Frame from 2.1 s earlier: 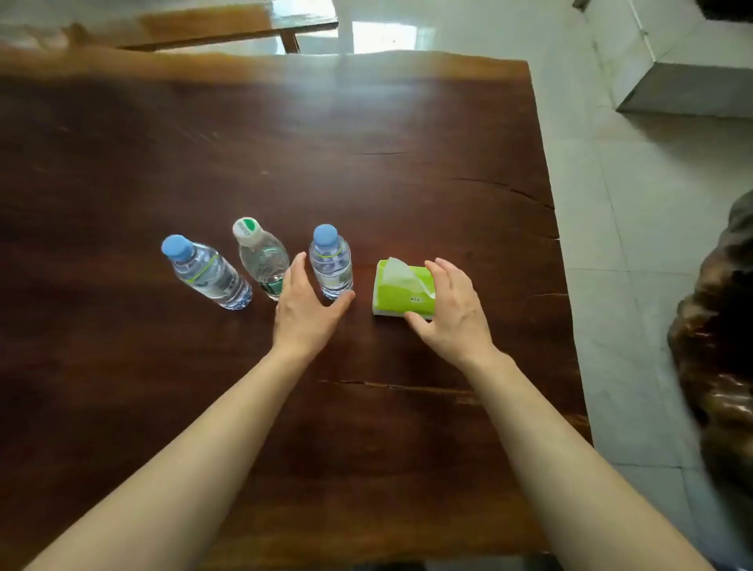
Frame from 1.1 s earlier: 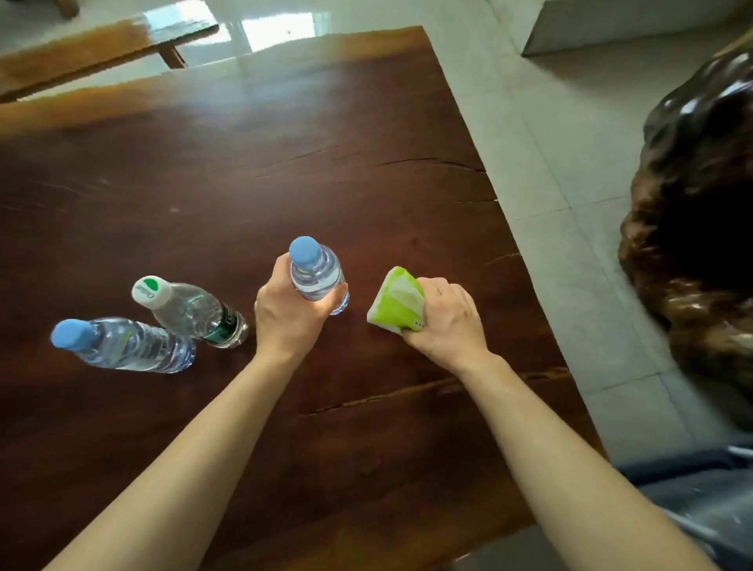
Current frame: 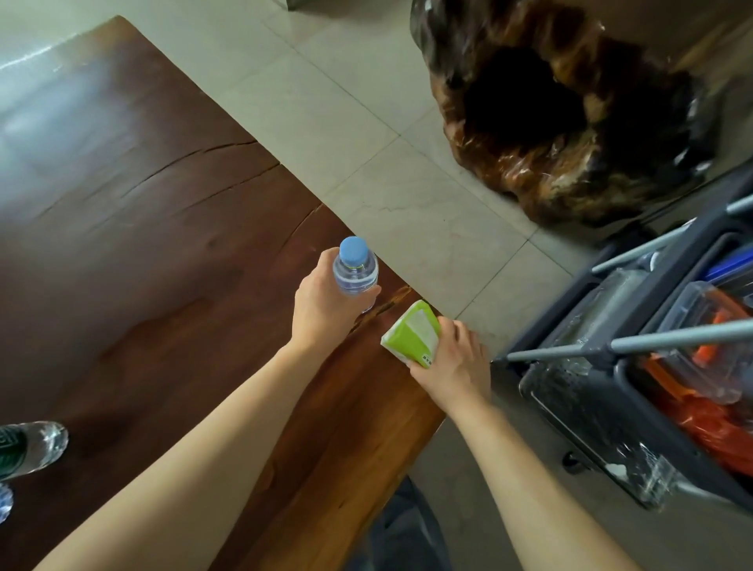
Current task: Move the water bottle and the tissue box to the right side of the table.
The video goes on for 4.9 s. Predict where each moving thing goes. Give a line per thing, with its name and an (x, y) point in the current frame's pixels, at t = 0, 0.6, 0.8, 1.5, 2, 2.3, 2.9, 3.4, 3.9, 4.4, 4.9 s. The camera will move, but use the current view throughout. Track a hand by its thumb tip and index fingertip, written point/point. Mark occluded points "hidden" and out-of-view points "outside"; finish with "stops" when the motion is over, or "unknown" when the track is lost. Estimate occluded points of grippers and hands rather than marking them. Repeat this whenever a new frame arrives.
blue-capped water bottle: (5, 502) (5, 502) (5, 502) (5, 502) outside outside (159, 248) (259, 189) (262, 199) (258, 204) (258, 204)
white-capped bottle with green label: (18, 450) (18, 450) (18, 450) (18, 450) outside (51, 379) (270, 248) (312, 226) (314, 224) (305, 228) (305, 228)
left hand: (376, 287)/(347, 257) (276, 325)/(247, 299) (166, 415)/(150, 396) outside outside outside (168, 262)/(132, 239) (267, 207)/(243, 177) (274, 219)/(245, 180) (191, 297)/(180, 280) (299, 454)/(295, 437)
right hand: (402, 359)/(438, 320) (374, 353)/(391, 298) (278, 377)/(267, 339) outside outside outside/(13, 379) (224, 268)/(264, 235) (271, 236)/(320, 218) (273, 238)/(326, 218) (246, 317)/(280, 283) (437, 472)/(443, 450)

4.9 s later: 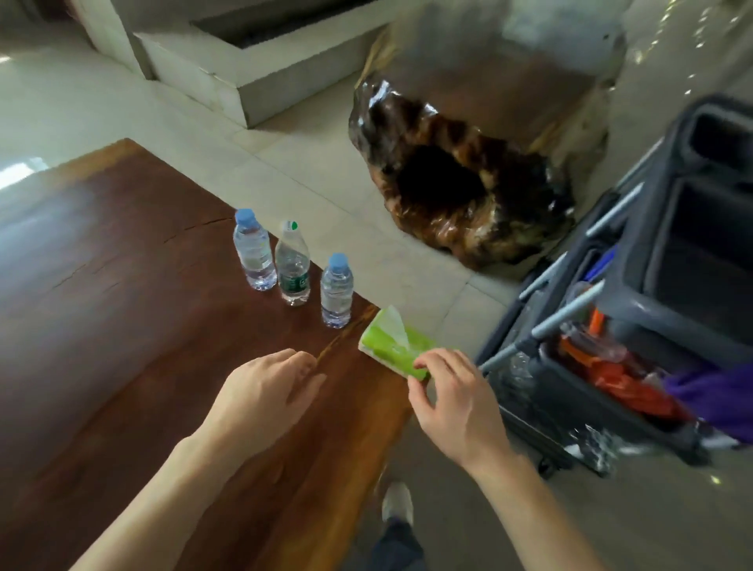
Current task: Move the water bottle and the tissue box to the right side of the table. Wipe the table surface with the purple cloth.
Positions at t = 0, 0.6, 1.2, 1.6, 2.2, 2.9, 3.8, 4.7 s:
purple cloth: (718, 398) (718, 398) (695, 402) (734, 387) (526, 388) (362, 484) (332, 432) (252, 531)
left hand: (322, 378)/(316, 373) (698, 411)/(701, 367) (747, 392)/outside outside (535, 357)/(529, 355) (299, 542)/(290, 540) outside outside
right hand: (413, 379)/(416, 369) outside outside outside (610, 335)/(599, 331) (355, 476)/(333, 440) (280, 489)/(272, 445) outside

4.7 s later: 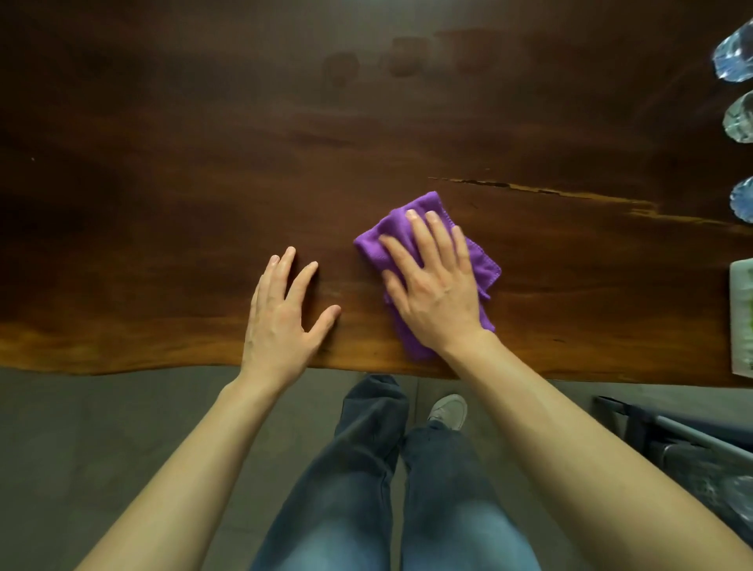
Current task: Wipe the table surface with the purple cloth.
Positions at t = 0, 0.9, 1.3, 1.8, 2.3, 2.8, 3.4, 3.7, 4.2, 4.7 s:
purple cloth: (427, 271) (408, 232) (404, 316) (567, 324) (387, 308) (488, 217) (616, 103) (564, 96) (354, 108) (505, 82)
left hand: (333, 306)/(311, 263) (322, 309)/(296, 260) (314, 312)/(303, 267) (321, 309)/(309, 266) (319, 308)/(309, 269) (324, 192)/(314, 160) (322, 129)/(302, 97) stops
right hand: (392, 270)/(395, 232) (368, 220)/(380, 191) (374, 310)/(379, 272) (543, 298)/(569, 276) (360, 299)/(359, 261) (466, 186)/(497, 131) (601, 54)/(641, 20) (536, 57)/(562, 32) (314, 93)/(316, 71) (470, 58)/(482, 36)

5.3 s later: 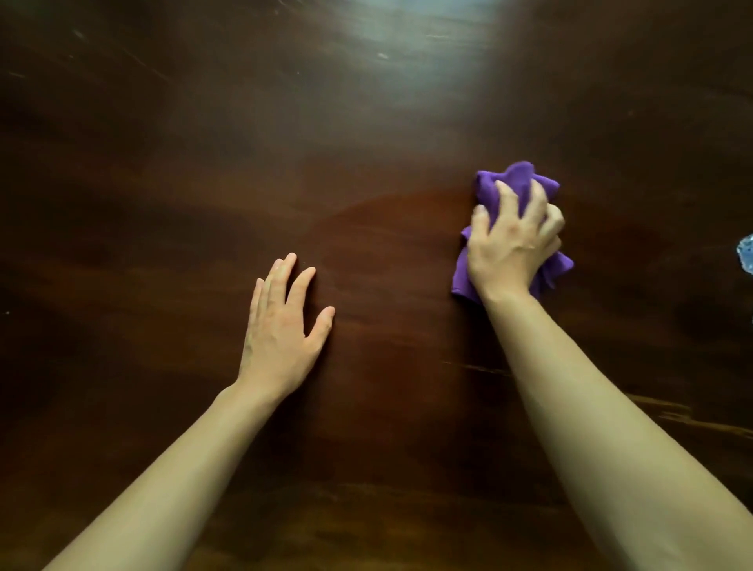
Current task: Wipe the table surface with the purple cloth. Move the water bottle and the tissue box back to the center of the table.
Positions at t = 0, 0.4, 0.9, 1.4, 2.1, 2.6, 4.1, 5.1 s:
blue-capped water bottle: outside outside outside outside outside outside outside (554, 191)
green tissue pack: outside outside outside outside outside outside outside (613, 245)
purple cloth: (513, 232) (376, 264) (454, 332) (536, 500) (503, 516) stops
left hand: (327, 307)/(307, 267) (325, 310)/(307, 270) (311, 366)/(296, 328) (350, 490)/(335, 435) (366, 533)/(352, 478) (593, 533)/(600, 509) outside (576, 231)/(537, 182)
right hand: (482, 211)/(501, 191) (347, 260)/(344, 233) (416, 324)/(450, 262) (502, 488)/(557, 445) (528, 548)/(556, 509) outside outside (625, 279)/(621, 213)

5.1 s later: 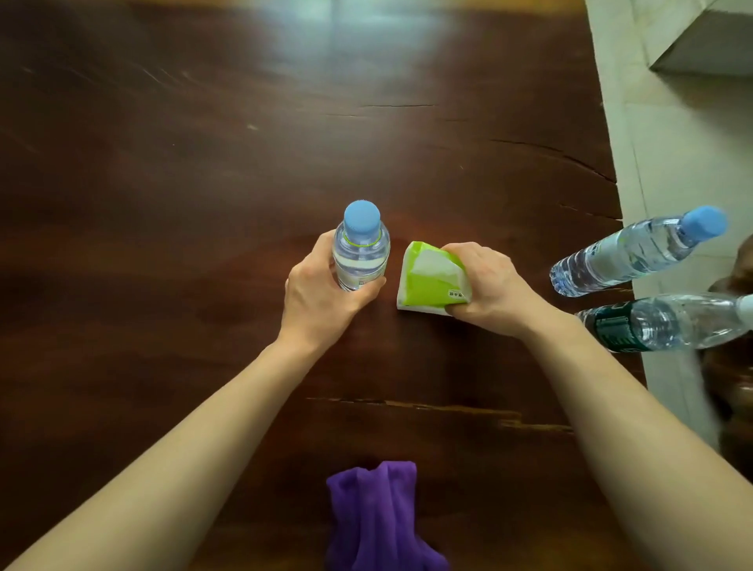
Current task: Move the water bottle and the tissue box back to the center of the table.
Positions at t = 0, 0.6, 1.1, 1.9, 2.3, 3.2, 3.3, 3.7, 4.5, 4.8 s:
blue-capped water bottle: (629, 254) (629, 254) (629, 254) (631, 250) (608, 288) (212, 352) (184, 333) (167, 263) (184, 253) (185, 256)
white-capped bottle with green label: (671, 323) (671, 323) (671, 323) (668, 318) (686, 343) (358, 333) (323, 313) (271, 246) (271, 238) (267, 239)
left hand: (384, 278)/(351, 240) (375, 307)/(331, 246) (481, 387)/(476, 370) (645, 285)/(633, 234) (625, 322)/(608, 271) (243, 367)/(196, 344) (216, 347)/(167, 324) (192, 276)/(145, 252) (213, 283)/(158, 241) (193, 340)/(152, 312)
right hand: (450, 309)/(443, 255) (460, 336)/(478, 256) (590, 410)/(591, 399) (640, 333)/(679, 312) (651, 355)/(691, 338) (332, 372)/(370, 311) (295, 350)/(335, 293) (242, 274)/(288, 230) (245, 289)/(302, 232) (288, 335)/(304, 299)

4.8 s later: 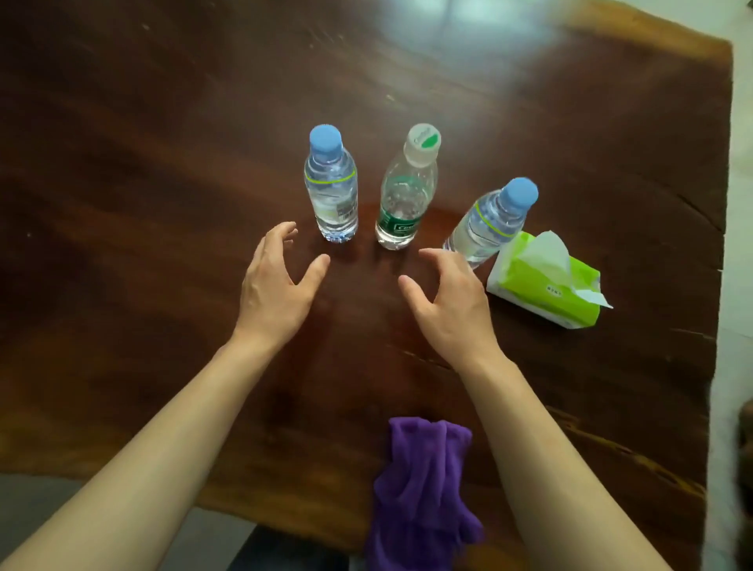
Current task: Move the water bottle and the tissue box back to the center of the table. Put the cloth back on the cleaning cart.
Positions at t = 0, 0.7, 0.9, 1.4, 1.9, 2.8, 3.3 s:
purple cloth: (421, 494) (421, 494) (419, 492) (429, 517) outside hidden hidden
left hand: (324, 260)/(294, 227) (394, 473)/(379, 458) (407, 470)/(386, 460) (399, 487)/(385, 512) outside unknown
right hand: (405, 279)/(423, 253) (463, 473)/(469, 461) (444, 482)/(459, 466) (463, 512)/(474, 509) outside unknown

